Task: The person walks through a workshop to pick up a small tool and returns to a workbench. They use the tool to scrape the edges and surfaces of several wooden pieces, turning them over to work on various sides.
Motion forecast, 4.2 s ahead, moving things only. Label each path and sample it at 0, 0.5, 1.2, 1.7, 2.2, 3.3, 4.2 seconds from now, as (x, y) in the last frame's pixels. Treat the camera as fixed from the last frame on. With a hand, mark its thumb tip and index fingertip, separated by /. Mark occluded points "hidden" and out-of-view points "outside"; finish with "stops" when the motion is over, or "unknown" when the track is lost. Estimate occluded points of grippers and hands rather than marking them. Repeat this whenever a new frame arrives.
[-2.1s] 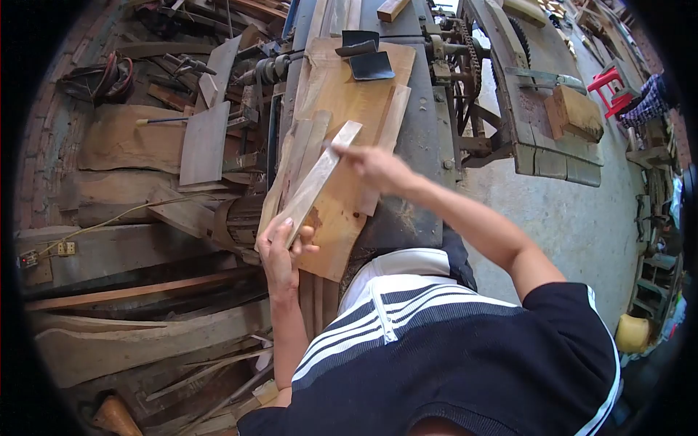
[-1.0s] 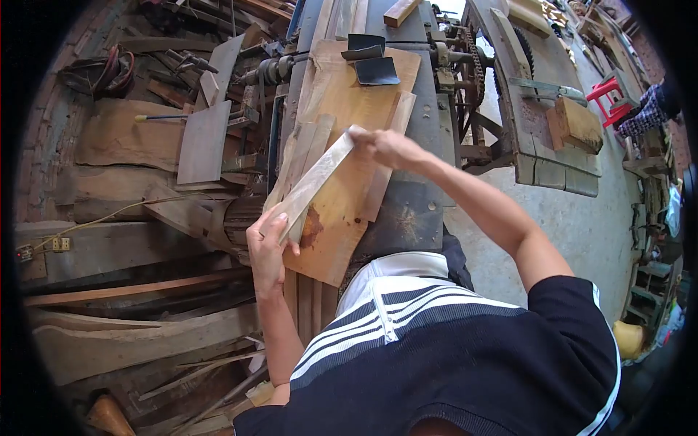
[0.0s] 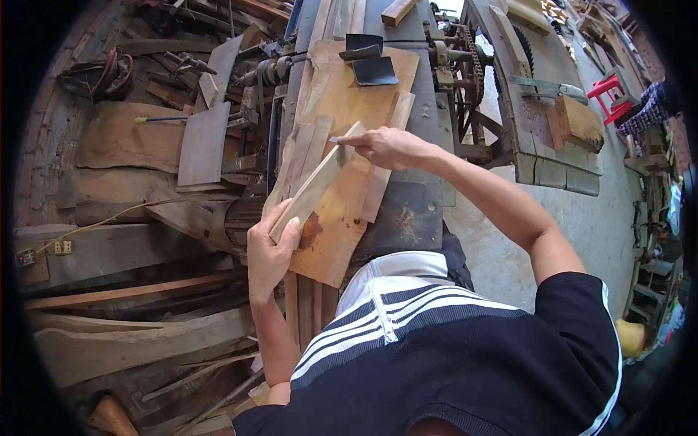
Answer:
small metal scraper blade: (336, 140) (335, 160) (350, 143) (325, 169) (351, 133) (358, 135) (333, 158)
left hand: (294, 219)/(291, 200) (285, 226)/(294, 214) (280, 224)/(286, 213) stops
right hand: (366, 147)/(345, 136) (364, 185)/(337, 160) (369, 162)/(352, 143) (352, 187)/(330, 168) (369, 148)/(350, 131) (373, 151)/(357, 134) (355, 179)/(335, 159)

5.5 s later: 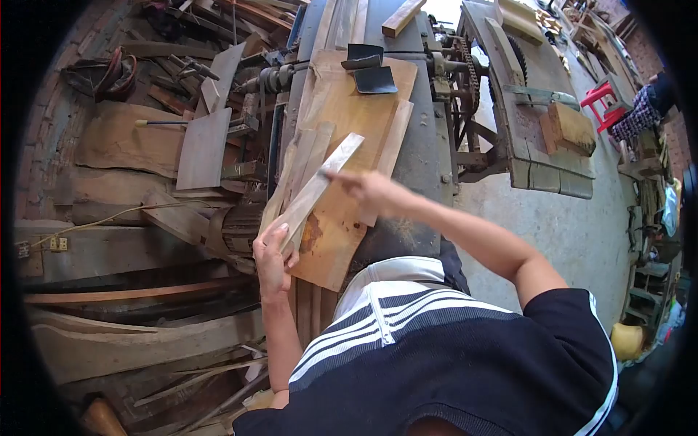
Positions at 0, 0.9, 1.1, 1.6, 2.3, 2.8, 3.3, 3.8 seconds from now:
small metal scraper blade: (326, 173) (355, 135) (356, 136) (327, 170) (320, 186) (352, 148) (347, 148) (322, 178)
left hand: (283, 227)/(290, 217) (278, 222)/(287, 213) (261, 211)/(280, 198) (255, 224)/(282, 208) (255, 222)/(282, 208) stops
right hand: (355, 191)/(328, 172) (371, 147)/(359, 134) (369, 148)/(358, 134) (347, 188)/(327, 168) (345, 207)/(322, 183) (372, 167)/(348, 146) (366, 161)/(346, 144) (346, 196)/(323, 175)

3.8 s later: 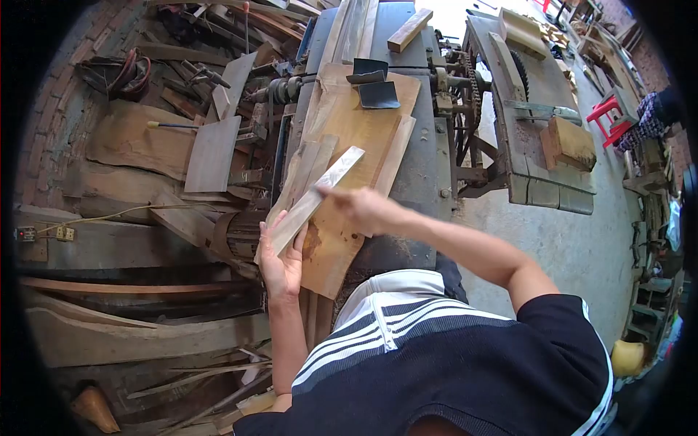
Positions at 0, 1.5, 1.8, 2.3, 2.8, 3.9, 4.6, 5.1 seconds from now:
small metal scraper blade: (322, 189) (291, 222) (331, 178) (311, 197) (335, 164) (331, 178) (341, 165) (347, 159)
left hand: (259, 224)/(284, 212) (251, 232)/(293, 216) (259, 225)/(285, 212) (285, 237)/(291, 218) stops
right hand: (343, 207)/(323, 185) (325, 240)/(293, 217) (353, 198)/(328, 176) (333, 212)/(313, 193) (347, 177)/(333, 162) (345, 192)/(326, 173) (355, 185)/(341, 166) (357, 178)/(345, 158)

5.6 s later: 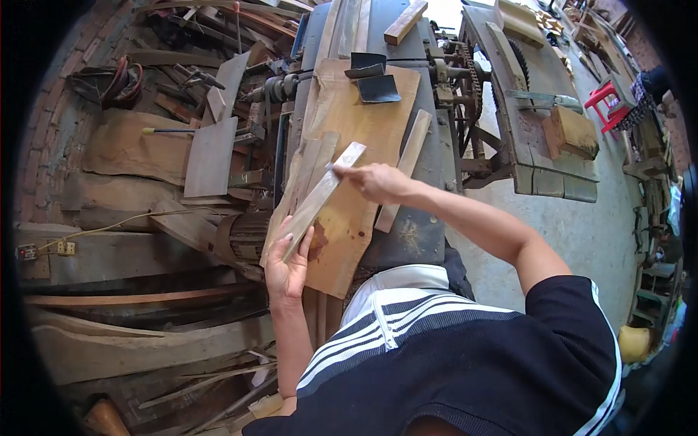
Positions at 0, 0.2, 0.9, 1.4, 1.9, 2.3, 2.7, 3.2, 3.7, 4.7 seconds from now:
greyish curved wooden piece: (320, 195) (318, 196) (319, 199) (313, 194) (313, 182) stops
pale curved wooden piece: (407, 163) (407, 163) (407, 163) (407, 163) (400, 184) (407, 182) (404, 169) (396, 161) (331, 194) (337, 182)
small metal scraper blade: (333, 169) (357, 146) (361, 152) (391, 129) (428, 117) (427, 125) (474, 124) (453, 119) (372, 137) (373, 146)
left hand: (289, 236)/(292, 217) (289, 236)/(290, 218) (290, 238)/(292, 218) (288, 244)/(289, 223) (319, 231)/(303, 211) (410, 233)/(393, 204) (381, 206)/(398, 207) (354, 213)/(354, 194) (313, 226)/(299, 206) (263, 215)/(302, 194)
right hand: (354, 183)/(335, 168) (368, 164)/(355, 145) (374, 169)/(356, 150) (385, 144)/(387, 124) (412, 131)/(435, 111) (413, 133)/(430, 118) (462, 126)/(471, 114) (446, 124)/(450, 114) (382, 150)/(378, 136) (388, 168)/(374, 149)

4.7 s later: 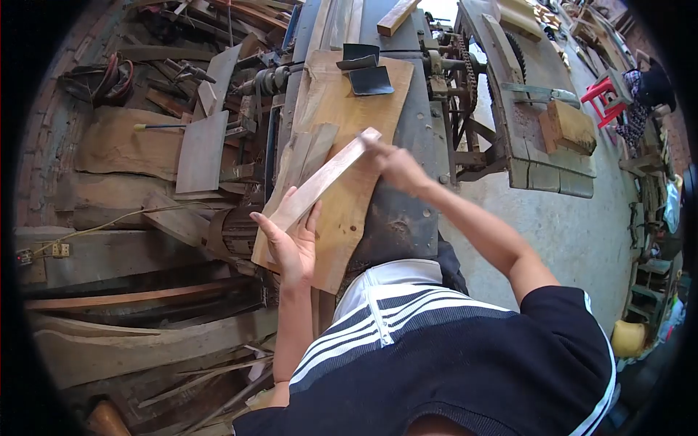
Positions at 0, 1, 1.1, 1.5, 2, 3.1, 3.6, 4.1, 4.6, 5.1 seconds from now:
pale curved wooden piece: (324, 180) (316, 194) (314, 195) (310, 194) (321, 184) (318, 188) (311, 196) (315, 185) (318, 187) (316, 196)
small metal scraper blade: (364, 140) (362, 144) (387, 126) (365, 135) (330, 169) (334, 161) (366, 138) (325, 181) (337, 172) (334, 181)
left hand: (252, 213)/(292, 190) (290, 216)/(297, 205) (295, 215)/(297, 200) (304, 228)/(292, 196) (281, 216)/(292, 202) (285, 212)/(293, 200) (286, 212)/(292, 198) (285, 211)/(292, 197) (283, 213)/(290, 200) (259, 221)/(291, 204)
right hand: (380, 162)/(366, 142) (373, 158)/(359, 140) (393, 134)/(385, 117) (379, 148)/(369, 131) (356, 194)/(337, 169) (358, 177)/(338, 156) (373, 153)/(361, 132) (353, 199)/(332, 174) (362, 192)/(338, 166) (356, 201)/(335, 178)

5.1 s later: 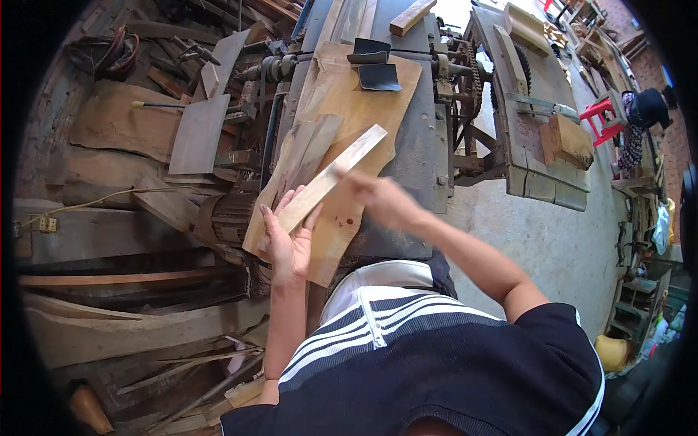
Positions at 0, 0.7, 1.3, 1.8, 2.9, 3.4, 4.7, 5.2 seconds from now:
small metal scraper blade: (338, 171) (309, 199) (375, 130) (359, 145) (375, 134) (377, 128) (319, 183) (363, 139)
left hand: (258, 205)/(291, 190) (280, 201)/(295, 192) (280, 201)/(294, 190) (279, 195)/(289, 184) (282, 203)/(292, 193) (283, 206)/(294, 195) (272, 212)/(303, 198) (293, 205)/(304, 195)
right hand: (358, 193)/(339, 168) (344, 208)/(320, 183) (387, 146)/(373, 124) (370, 162)/(355, 139) (389, 152)/(372, 131) (388, 144)/(378, 126) (344, 205)/(323, 184) (375, 155)/(360, 136)

